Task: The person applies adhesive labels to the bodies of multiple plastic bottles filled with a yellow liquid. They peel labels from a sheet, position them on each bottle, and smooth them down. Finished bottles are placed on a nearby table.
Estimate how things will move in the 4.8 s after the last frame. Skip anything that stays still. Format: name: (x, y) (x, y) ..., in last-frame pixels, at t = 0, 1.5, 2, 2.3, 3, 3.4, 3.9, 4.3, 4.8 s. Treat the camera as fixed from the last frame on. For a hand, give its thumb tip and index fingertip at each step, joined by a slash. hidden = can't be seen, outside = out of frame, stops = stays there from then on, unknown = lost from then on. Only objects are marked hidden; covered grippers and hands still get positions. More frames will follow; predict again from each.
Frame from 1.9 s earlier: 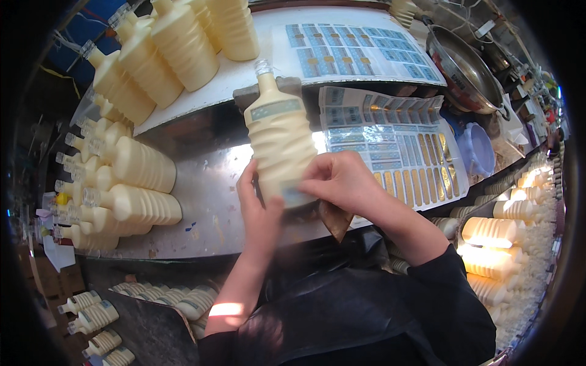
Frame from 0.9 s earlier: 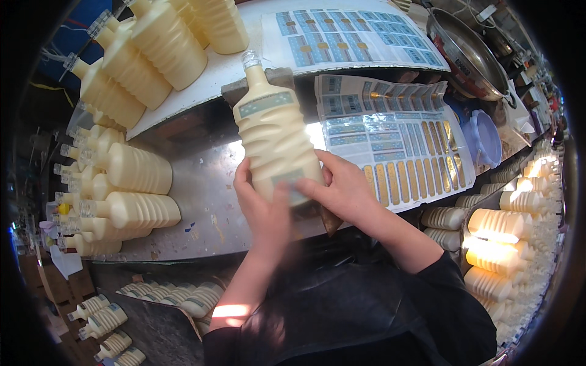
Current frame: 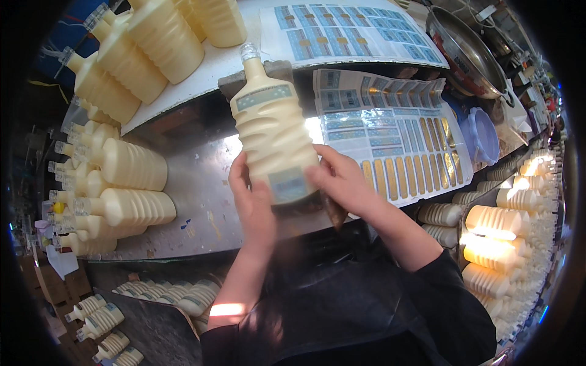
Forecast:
brown flat scraper: (335, 211) (332, 216) (332, 216) (331, 214) (332, 216) (332, 216) (319, 156) (324, 162) (328, 168)
left hand: (264, 182)/(242, 153) (281, 181)/(244, 156) (275, 179)/(244, 154) (272, 183)/(245, 156) (283, 188)/(245, 156) (286, 187)/(246, 156) (294, 190)/(246, 156) (257, 182)/(249, 160) (275, 170)/(245, 154)
right hand: (301, 173)/(306, 153) (300, 179)/(308, 155) (302, 177)/(308, 154) (302, 177)/(307, 154) (298, 180)/(306, 149) (301, 181)/(307, 155) (322, 153)/(317, 132) (294, 228)/(283, 220) (330, 166)/(337, 146)

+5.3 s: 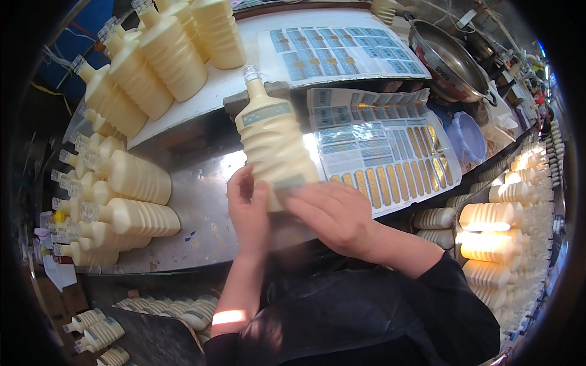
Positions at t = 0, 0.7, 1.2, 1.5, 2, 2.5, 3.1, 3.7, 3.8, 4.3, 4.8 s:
brown flat scraper: (321, 179) (313, 182) (375, 224) (378, 226) (382, 228) (386, 231) (339, 172) (312, 148) stops
gold strip label: (341, 195) (341, 195) (341, 195) (341, 195) (341, 195) (354, 186) (274, 140) (263, 128) (264, 128) (262, 132) (265, 129)
left hand: (261, 184)/(252, 168) (276, 205)/(250, 179) (282, 204)/(282, 175) (288, 206)/(305, 181) (356, 218)/(361, 209) (359, 197)/(357, 186) (253, 132)/(250, 133) (243, 134)/(241, 137) (245, 136)/(242, 137) (236, 138)/(234, 133) (259, 120)/(242, 116)
right hand: (309, 220)/(302, 211) (320, 194)/(319, 172) (369, 192)/(370, 197) (369, 225)/(367, 214) (365, 226)/(365, 218) (374, 195)/(360, 187) (301, 133)/(299, 139) (287, 108)/(292, 116) stops

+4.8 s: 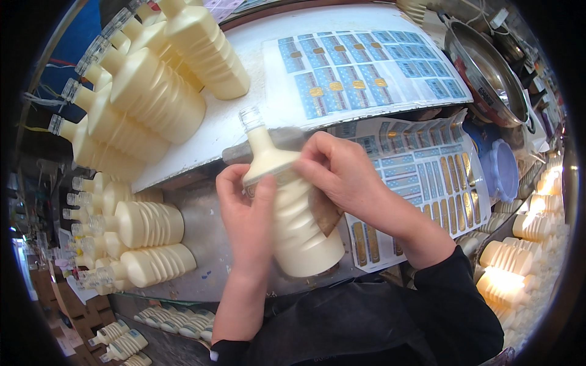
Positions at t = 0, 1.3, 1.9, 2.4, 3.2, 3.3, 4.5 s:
brown flat scraper: (325, 210) (332, 214) (331, 217) (336, 214) (331, 215) (331, 216) (340, 214)

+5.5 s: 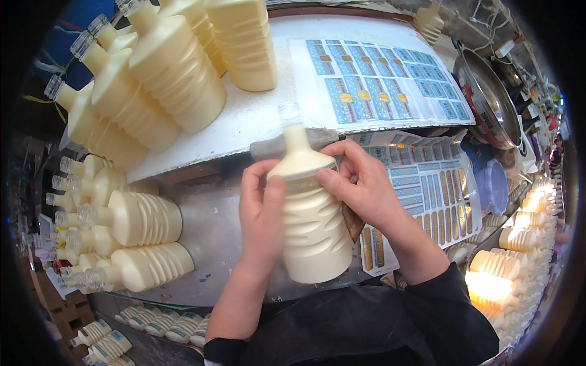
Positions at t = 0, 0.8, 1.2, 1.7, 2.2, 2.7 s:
brown flat scraper: (353, 220) (365, 206) (364, 226) (351, 221) stops
left hand: (276, 176)/(278, 166) (310, 209)/(269, 170) (299, 212)/(268, 168) (267, 177)/(272, 166) (279, 178)/(273, 165) (284, 174)/(276, 163)
right hand: (318, 177)/(326, 159) (344, 158)/(330, 156) (346, 172)/(328, 157) (316, 168)/(318, 166) (321, 165)/(315, 165) (310, 168)/(321, 168)

